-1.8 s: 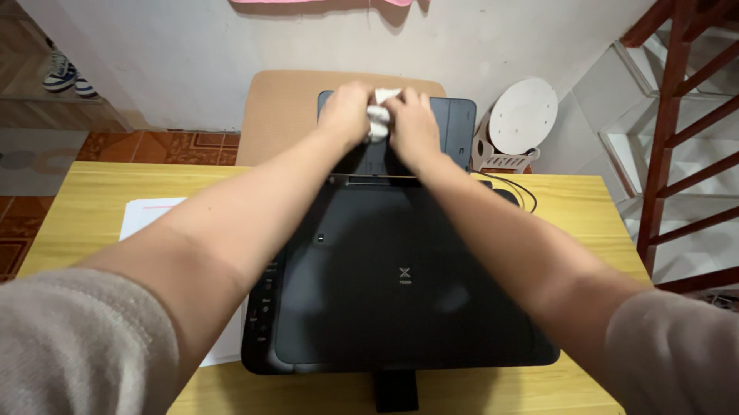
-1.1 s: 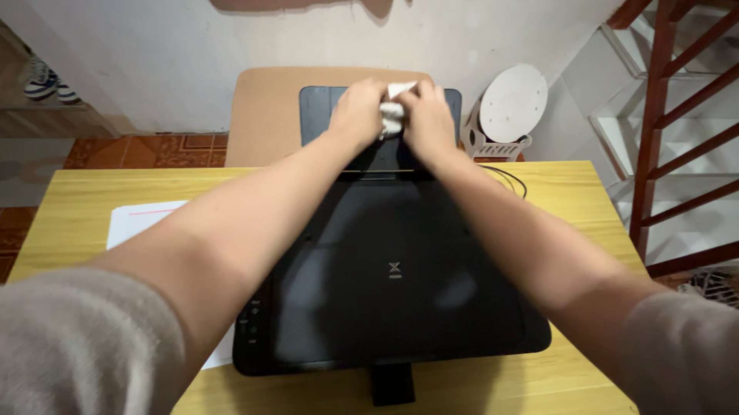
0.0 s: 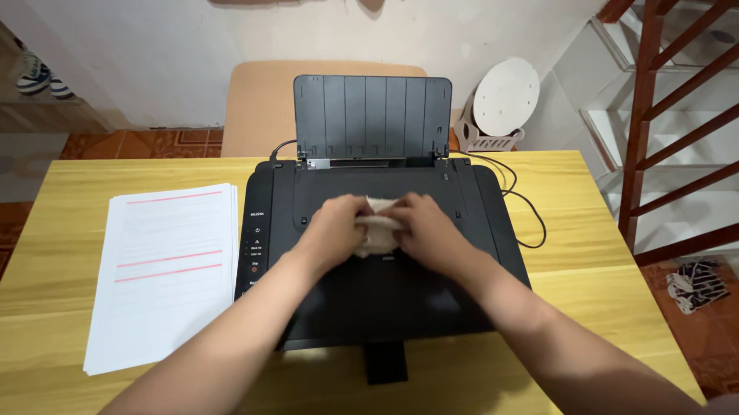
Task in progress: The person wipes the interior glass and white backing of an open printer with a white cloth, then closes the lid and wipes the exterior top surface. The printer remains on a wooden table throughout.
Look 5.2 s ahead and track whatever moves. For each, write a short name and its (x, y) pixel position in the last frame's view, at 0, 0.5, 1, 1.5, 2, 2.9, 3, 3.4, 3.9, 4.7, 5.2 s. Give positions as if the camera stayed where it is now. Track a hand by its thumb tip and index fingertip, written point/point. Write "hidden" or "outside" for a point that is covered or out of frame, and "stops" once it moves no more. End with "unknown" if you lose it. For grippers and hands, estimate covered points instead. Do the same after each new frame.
white cloth: (379, 227) (383, 264) (385, 272) (385, 272) (385, 272) (385, 272) (385, 272) (385, 272) (377, 269) (327, 177) (332, 157)
black printer paper tray lid: (373, 118) (373, 118) (373, 118) (370, 119) (372, 117) (383, 188) (384, 192) (381, 187) stops
left hand: (364, 229)/(371, 213) (386, 300)/(379, 246) (280, 180)/(287, 168) (272, 73)/(294, 93) (259, 84)/(291, 92) (304, 215)/(296, 209) (304, 219)/(299, 212) (339, 209)/(330, 178) (357, 250)/(345, 218) (312, 196)/(316, 181) (315, 176)/(322, 157)
right hand: (399, 235)/(381, 215) (400, 280)/(391, 243) (484, 165)/(459, 162) (470, 93)/(455, 110) (480, 99)/(455, 113) (468, 207)/(467, 194) (465, 211)/(471, 193) (409, 213)/(418, 179) (392, 301)/(379, 258) (338, 194)/(318, 177) (348, 177)/(330, 158)

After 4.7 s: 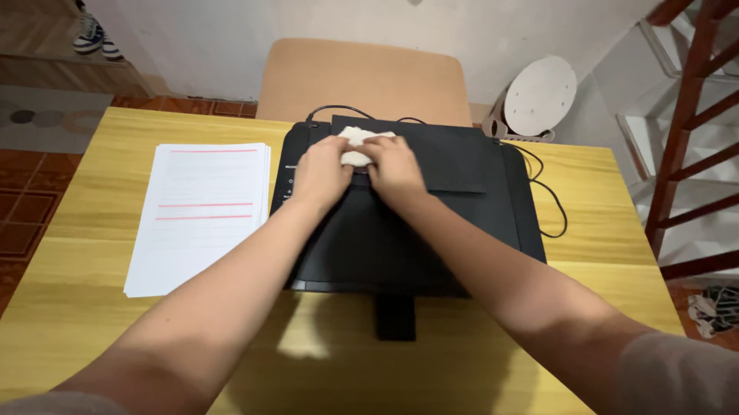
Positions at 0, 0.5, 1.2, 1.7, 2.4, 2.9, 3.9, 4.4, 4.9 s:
white cloth: (360, 148) (366, 131) (341, 122) (325, 135) (337, 173) (449, 214) (404, 240) (325, 258) (289, 160)
left hand: (347, 161)/(351, 148) (349, 145)/(357, 129) (320, 135)/(327, 124) (312, 153)/(314, 139) (317, 201)/(326, 182) (428, 230)/(441, 218) (385, 265)/(397, 249) (315, 297)/(317, 269) (290, 188)/(282, 177)
right hand: (371, 162)/(354, 144) (380, 149)/(365, 130) (348, 137)/(331, 119) (344, 146)/(320, 133) (354, 198)/(331, 178) (469, 247)/(447, 217) (426, 270)/(403, 244) (357, 281)/(326, 268) (300, 167)/(276, 169)

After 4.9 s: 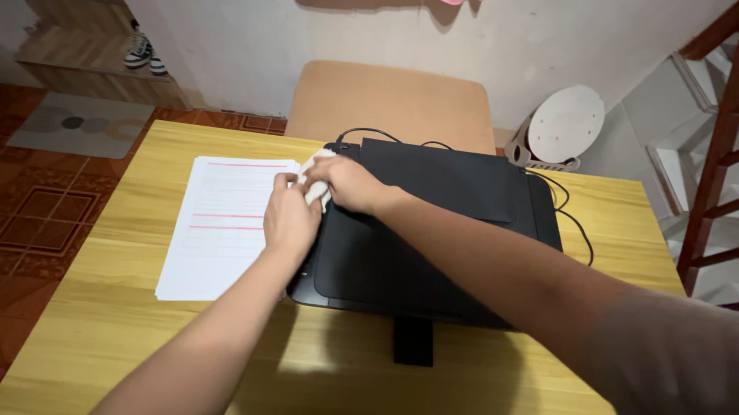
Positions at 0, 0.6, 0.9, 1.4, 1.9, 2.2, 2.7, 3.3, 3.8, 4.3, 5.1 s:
white cloth: (316, 176) (316, 205) (329, 153) (346, 141) (455, 155) (416, 154) (443, 154) (468, 190) (484, 166) (501, 207) (523, 234)
left hand: (317, 203)/(309, 192) (323, 233)/(308, 203) (333, 168)/(319, 153) (342, 170)/(332, 154) (439, 172)/(445, 152) (394, 174)/(401, 157) (422, 173)/(430, 154) (446, 213)/(457, 192) (463, 184)/(473, 167) (488, 229)/(494, 207) (513, 257)/(515, 232)
right hand: (327, 184)/(304, 185) (330, 208)/(308, 221) (342, 154)/(318, 156) (354, 165)/(333, 155) (467, 182)/(454, 153) (423, 179)/(410, 151) (454, 177)/(438, 151) (483, 220)/(465, 191) (498, 193)/(479, 164) (523, 239)/(503, 207) (547, 265)/(525, 232)

